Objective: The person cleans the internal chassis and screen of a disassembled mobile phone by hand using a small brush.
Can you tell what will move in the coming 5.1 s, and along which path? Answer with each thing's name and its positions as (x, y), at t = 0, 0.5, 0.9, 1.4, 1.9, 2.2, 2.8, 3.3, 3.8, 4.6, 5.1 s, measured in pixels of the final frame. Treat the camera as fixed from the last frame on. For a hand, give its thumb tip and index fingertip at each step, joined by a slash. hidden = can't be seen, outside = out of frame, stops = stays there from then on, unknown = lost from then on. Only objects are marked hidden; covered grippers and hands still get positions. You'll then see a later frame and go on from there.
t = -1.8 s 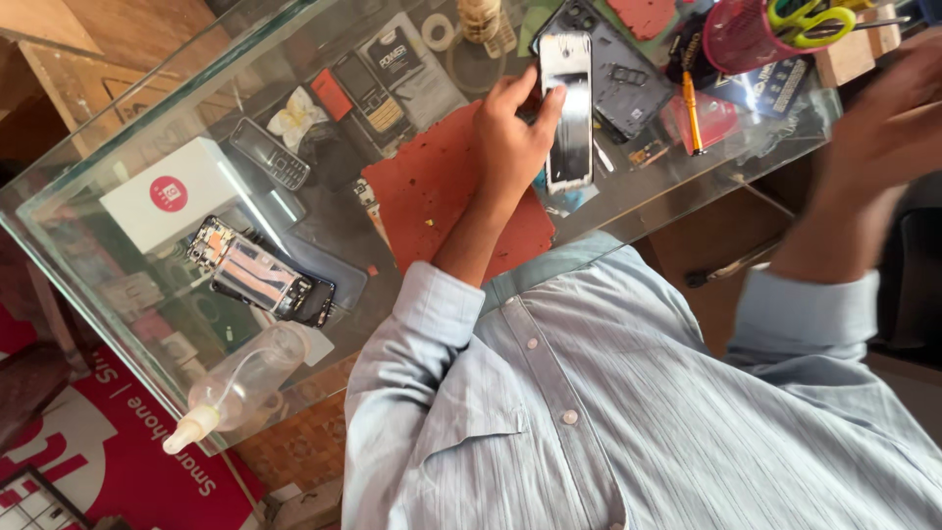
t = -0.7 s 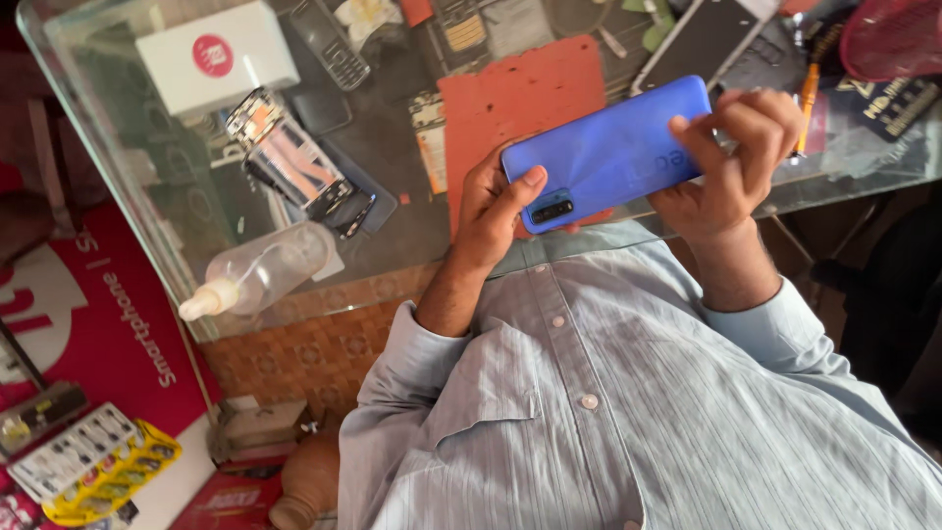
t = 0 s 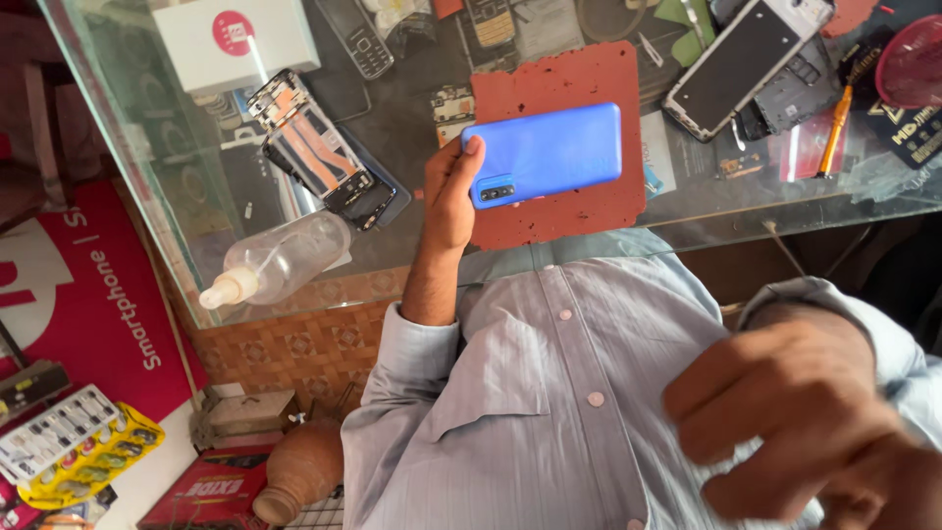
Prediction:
blue Redmi smartphone: (542, 155) (515, 149) (525, 158) (504, 150) (482, 158) (481, 164) (489, 162) (494, 164) (495, 167) (491, 152) (464, 155)
long metal spudger: (693, 24) (693, 24) (693, 24) (693, 24) hidden hidden hidden (700, 36) (685, 87) (655, 190) (687, 127)
left hand: (473, 145)/(499, 152) (452, 158)/(475, 147) (456, 149)/(484, 148) (469, 184)/(474, 164) (457, 175)/(500, 135) (446, 172)/(497, 135) (462, 170)/(506, 138) (484, 173)/(517, 162) (515, 188)/(451, 109) (523, 144)/(431, 104) (496, 136)/(405, 94)
right hand: (815, 493)/(776, 480) outside/(805, 528) outside/(825, 503) (686, 72)/(697, 75) (693, 34)/(712, 24) (687, 46)/(714, 43) (689, 28)/(702, 24) (701, 39)/(700, 27) outside (594, 194)/(613, 183) (619, 171)/(630, 152)

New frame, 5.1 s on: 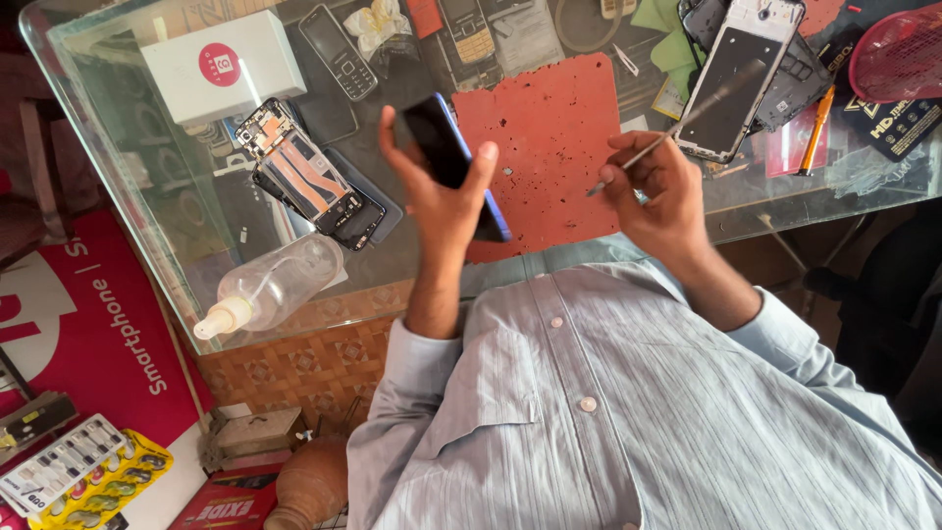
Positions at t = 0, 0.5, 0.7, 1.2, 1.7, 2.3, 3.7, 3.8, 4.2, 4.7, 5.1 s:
white and black phone chassis: (739, 79) (739, 79) (739, 79) (739, 79) (739, 79) (746, 60) (530, 150) stops
blue Redmi smartphone: (453, 166) (380, 140) (380, 142) (381, 143) (381, 139) stops
long metal spudger: (673, 130) (768, 141) (657, 148) (634, 170) (644, 142) stops
small thin metal cleaning tool: (626, 59) (626, 59) (626, 59) (626, 59) (627, 61) hidden (578, 108) (554, 96) (544, 89) (542, 90) (547, 140)
left hand: (485, 146)/(391, 110) (421, 126)/(350, 82) (422, 124)/(353, 82) (422, 126)/(356, 87) (434, 136)/(343, 108) (451, 144)/(409, 122) (533, 162)/(510, 158) (524, 162)/(487, 117) (523, 165)/(495, 80) (533, 151)/(499, 81) (523, 145)/(494, 78)
right hand: (609, 174)/(619, 155) (730, 142)/(759, 110) (602, 231)/(649, 131) (597, 273)/(630, 125) (640, 77)/(648, 77) (702, 61)/(719, 57) (575, 117)/(583, 108) (553, 104)/(564, 98) (543, 93)/(554, 88) (540, 96)/(551, 91) (552, 149)/(556, 139)

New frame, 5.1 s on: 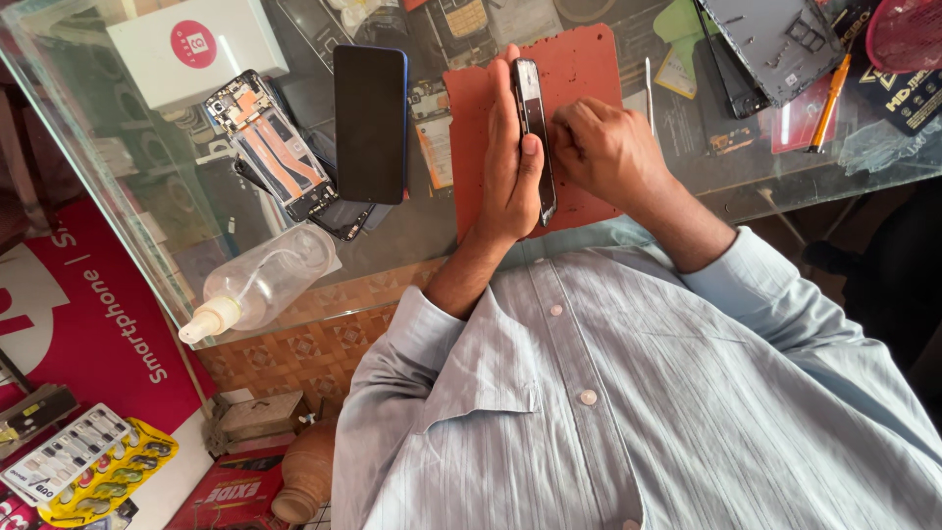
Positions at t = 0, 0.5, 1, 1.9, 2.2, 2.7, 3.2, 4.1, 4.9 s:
small thin metal cleaning tool: (553, 125) (577, 209) (551, 67) (556, 69) (552, 70) (558, 97) (579, 201) (554, 67) (554, 67)
left hand: (530, 134)/(497, 61) (542, 136)/(510, 66) (538, 170)/(498, 65) stops
right hand: (559, 135)/(563, 125) (582, 211)/(586, 204) (547, 72)/(559, 68) (555, 70)/(568, 67) (556, 76)/(569, 75) (560, 110)/(571, 104) (584, 209)/(589, 202) (563, 73)/(568, 63) (590, 113)/(598, 109)

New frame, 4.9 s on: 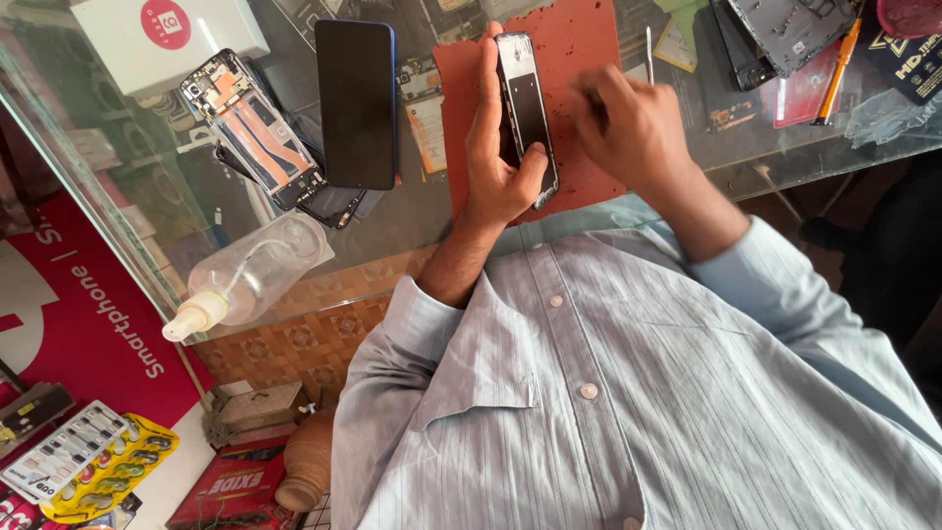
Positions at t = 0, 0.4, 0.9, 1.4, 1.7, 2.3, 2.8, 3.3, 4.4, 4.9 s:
white and black phone chassis: (525, 118) (527, 122) (527, 121) (528, 121) (525, 119) (486, 118) (500, 144) stops
small thin metal cleaning tool: (540, 47) (540, 47) (542, 49) (544, 72) (566, 176) (583, 112) (556, 100) (555, 103) (556, 109) (552, 98)
left hand: (529, 149)/(486, 43) (533, 151)/(484, 44) (533, 151)/(486, 45) (528, 151)/(485, 45) (532, 145)/(483, 42) (497, 130)/(435, 86) (522, 152)/(459, 88) (522, 161)/(479, 112) stops
right hand: (579, 96)/(587, 91) (544, 51)/(554, 48) (544, 53)/(554, 50) (547, 84)/(559, 75) (569, 194)/(574, 182) (580, 113)/(587, 107) (559, 108)/(570, 106) (561, 114)/(568, 114) (561, 115)/(567, 109) (559, 104)/(567, 102)

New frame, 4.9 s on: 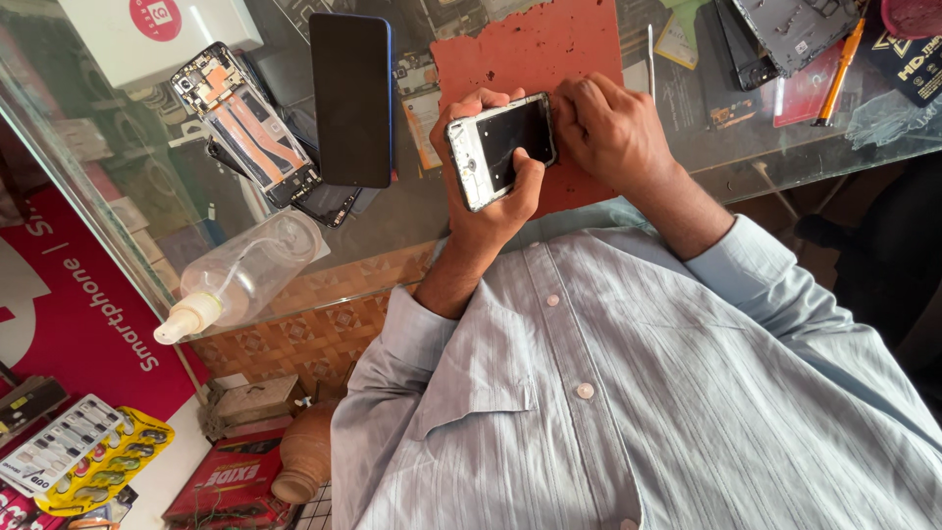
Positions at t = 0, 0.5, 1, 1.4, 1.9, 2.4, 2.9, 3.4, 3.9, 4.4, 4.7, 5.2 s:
small thin metal cleaning tool: (553, 96) (554, 92) (572, 112) (564, 124) (561, 122) (566, 137) (569, 141) (566, 136) stops
right hand: (560, 102)/(568, 100) (559, 98)/(569, 98) (577, 116)/(580, 112) (570, 127)/(580, 130) (566, 127)/(577, 129) (571, 143)/(579, 143) (575, 148)/(584, 146) (571, 142)/(579, 139) (570, 145)/(578, 139) (570, 143)/(579, 140) stops

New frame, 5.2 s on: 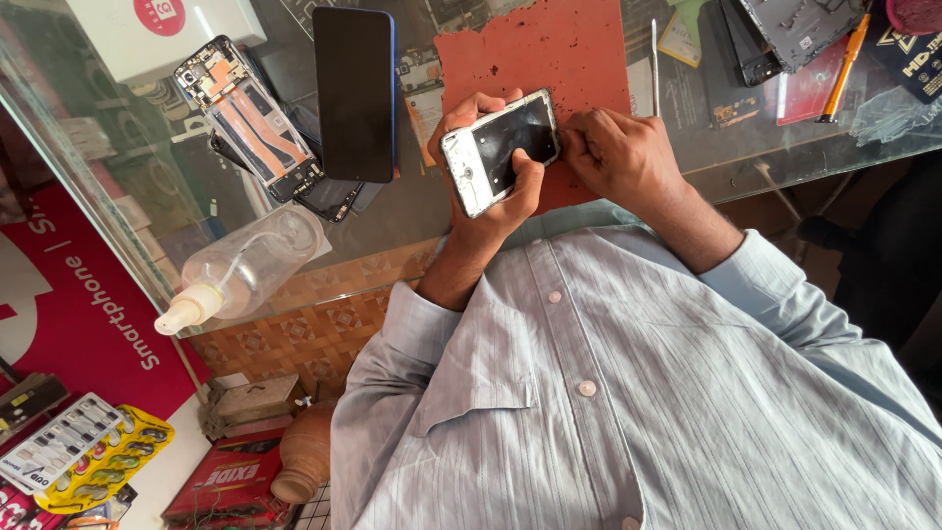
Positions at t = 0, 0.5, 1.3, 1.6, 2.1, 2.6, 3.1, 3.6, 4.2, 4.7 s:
white and black phone chassis: (500, 150) (500, 151) (501, 151) (501, 149) (502, 147) (500, 151) (509, 161) (491, 148) (493, 131) (494, 130)
small thin metal cleaning tool: (564, 130) (563, 132) (565, 133) (573, 116) (574, 134) (570, 139) (573, 147) (582, 121) (562, 129) (559, 114)
left hand: (525, 151)/(473, 110) (525, 150)/(473, 114) (526, 151)/(474, 113) (526, 149)/(474, 110) (524, 151)/(472, 113) (523, 151)/(470, 115) (532, 162)/(502, 121) (513, 138)/(456, 102) (499, 116)/(441, 79) (503, 117)/(443, 79)
right hand: (568, 136)/(580, 135) (570, 142)/(577, 139) (570, 136)/(578, 135) (575, 124)/(587, 121) (583, 141)/(590, 140) (579, 147)/(581, 142) (580, 154)/(585, 150) (590, 127)/(595, 123) (571, 133)/(571, 127) (568, 123)/(572, 119)

